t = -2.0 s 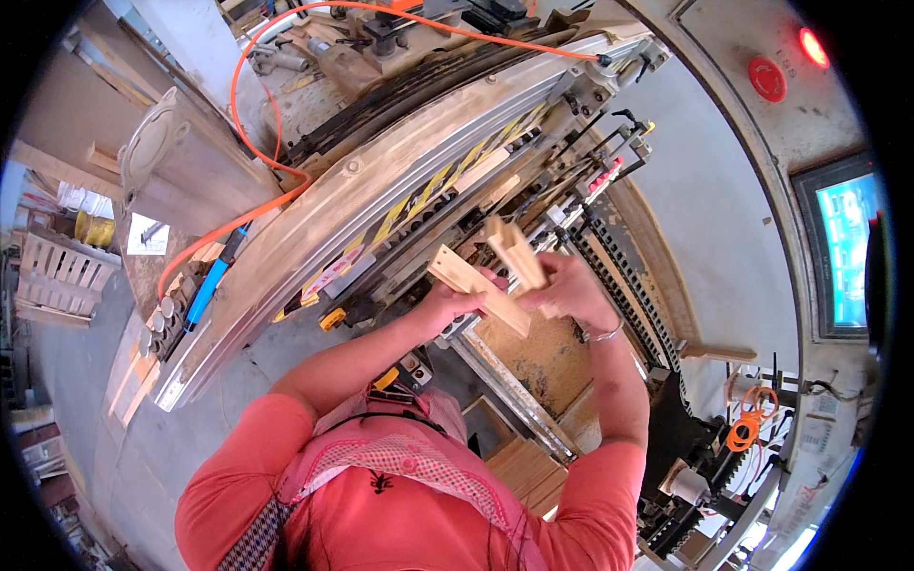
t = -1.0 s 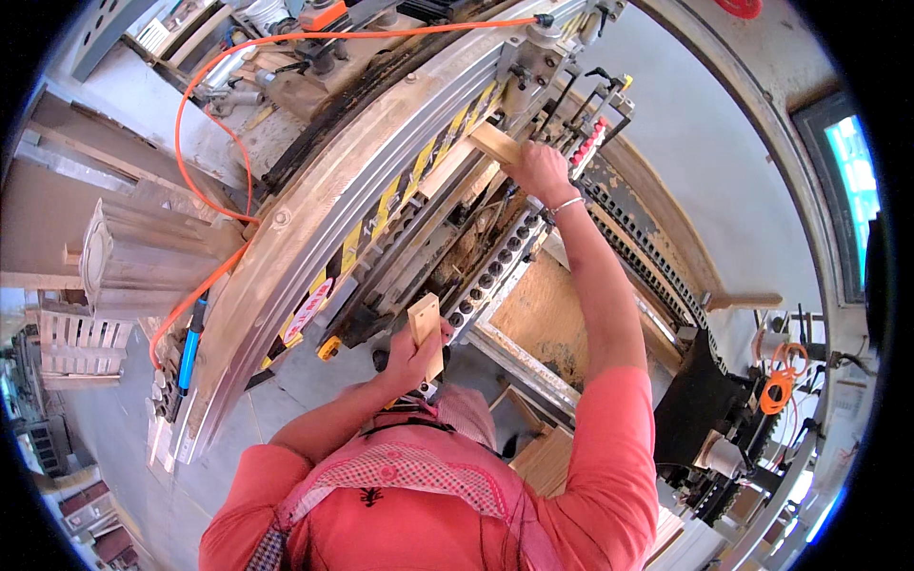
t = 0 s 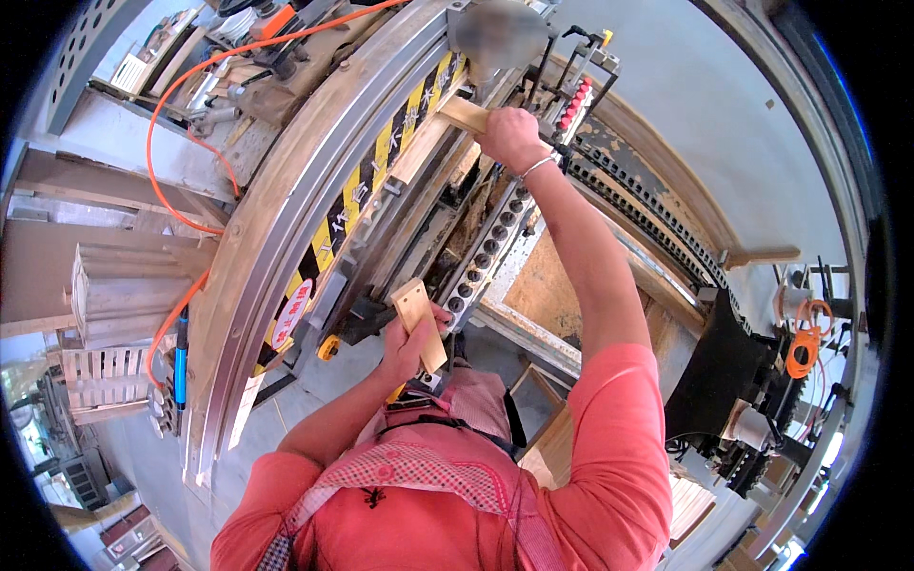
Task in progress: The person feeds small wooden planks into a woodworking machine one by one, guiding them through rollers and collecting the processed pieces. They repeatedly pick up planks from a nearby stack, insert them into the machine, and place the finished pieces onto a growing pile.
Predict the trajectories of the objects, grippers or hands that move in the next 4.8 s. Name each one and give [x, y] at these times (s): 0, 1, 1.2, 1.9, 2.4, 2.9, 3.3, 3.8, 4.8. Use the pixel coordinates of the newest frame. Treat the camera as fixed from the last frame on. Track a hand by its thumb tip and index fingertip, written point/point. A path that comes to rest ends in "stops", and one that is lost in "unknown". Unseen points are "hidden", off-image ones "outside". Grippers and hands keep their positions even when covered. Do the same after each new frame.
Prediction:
small wooden plank with drilled holes: [420, 324] [421, 325] [422, 325] [421, 326] [419, 326] [418, 327] [422, 323] [498, 291] [518, 332]
left hand: [427, 319]/[440, 316] [427, 320]/[440, 314] [428, 320]/[440, 312] [428, 319]/[439, 313] [428, 319]/[439, 312] [425, 323]/[438, 317] [440, 326]/[446, 319] [558, 299]/[565, 285] [516, 352]/[515, 335]

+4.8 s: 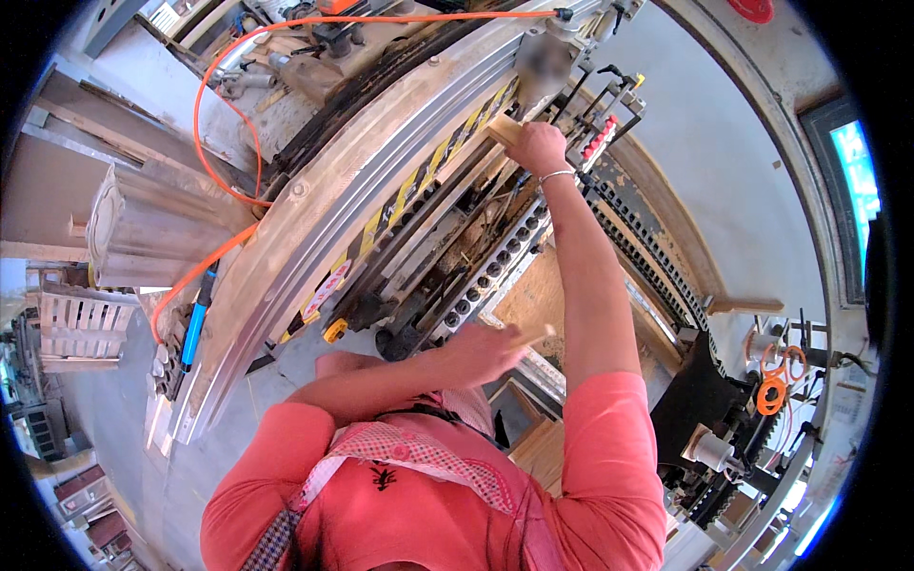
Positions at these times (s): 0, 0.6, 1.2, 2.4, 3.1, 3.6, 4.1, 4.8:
small wooden plank with drilled holes: [523, 340] [456, 332] [465, 326] [459, 327] [353, 379] [243, 301] [251, 244] hidden
small wooden plank with drilled holes: [511, 136] [513, 136] [513, 135] [515, 129] [530, 132] [551, 153] [546, 148] [539, 141]
left hand: [518, 358]/[519, 343] [464, 333]/[463, 331] [473, 331]/[457, 324] [469, 331]/[460, 326] [344, 380]/[346, 366] [226, 304]/[225, 293] [240, 247]/[237, 237] [235, 255]/[235, 250]
right hand: [515, 149]/[526, 143] [511, 152]/[527, 146] [512, 151]/[526, 146] [522, 145]/[531, 140] [519, 142]/[541, 132] [538, 170]/[552, 145] [559, 357]/[570, 353] [474, 472]/[484, 474]

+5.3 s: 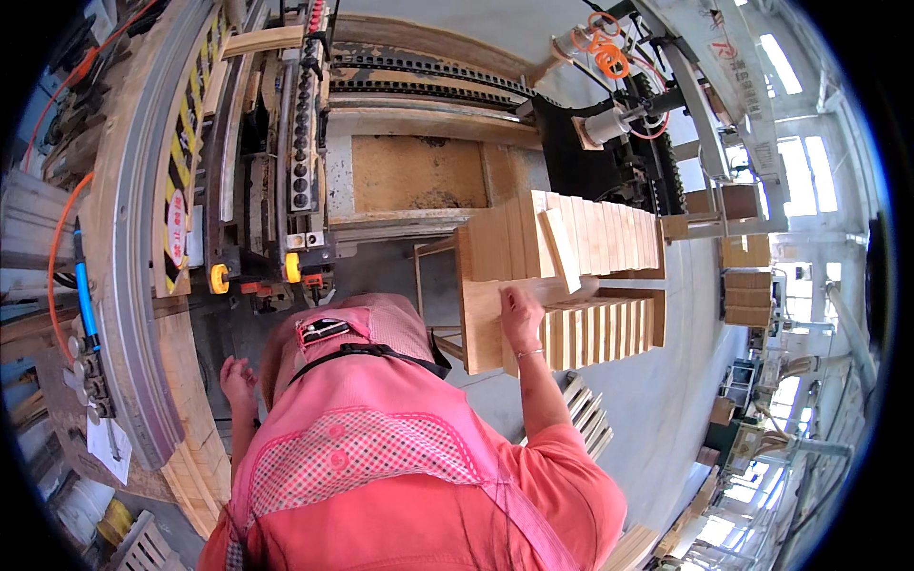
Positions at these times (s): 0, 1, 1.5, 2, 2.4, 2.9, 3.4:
small wooden plank with drilled holes: [266, 40] [266, 40] [266, 49] [266, 59] [280, 147] [279, 191] [272, 199]
small light wooden plank: [560, 250] [434, 139] [259, 47] [272, 51] [279, 107] [259, 52] [261, 51]
left hand: [236, 359]/[231, 353] [272, 270]/[265, 252] [284, 233]/[276, 219] [283, 183]/[275, 173] [291, 141]/[286, 135] [284, 182]/[288, 182] [277, 189]/[280, 190]
right hand: [507, 296]/[510, 295] [443, 156]/[452, 139] [274, 51]/[281, 34] [299, 55]/[296, 41] [316, 109]/[309, 93] [273, 64]/[280, 45] [269, 58]/[279, 42]

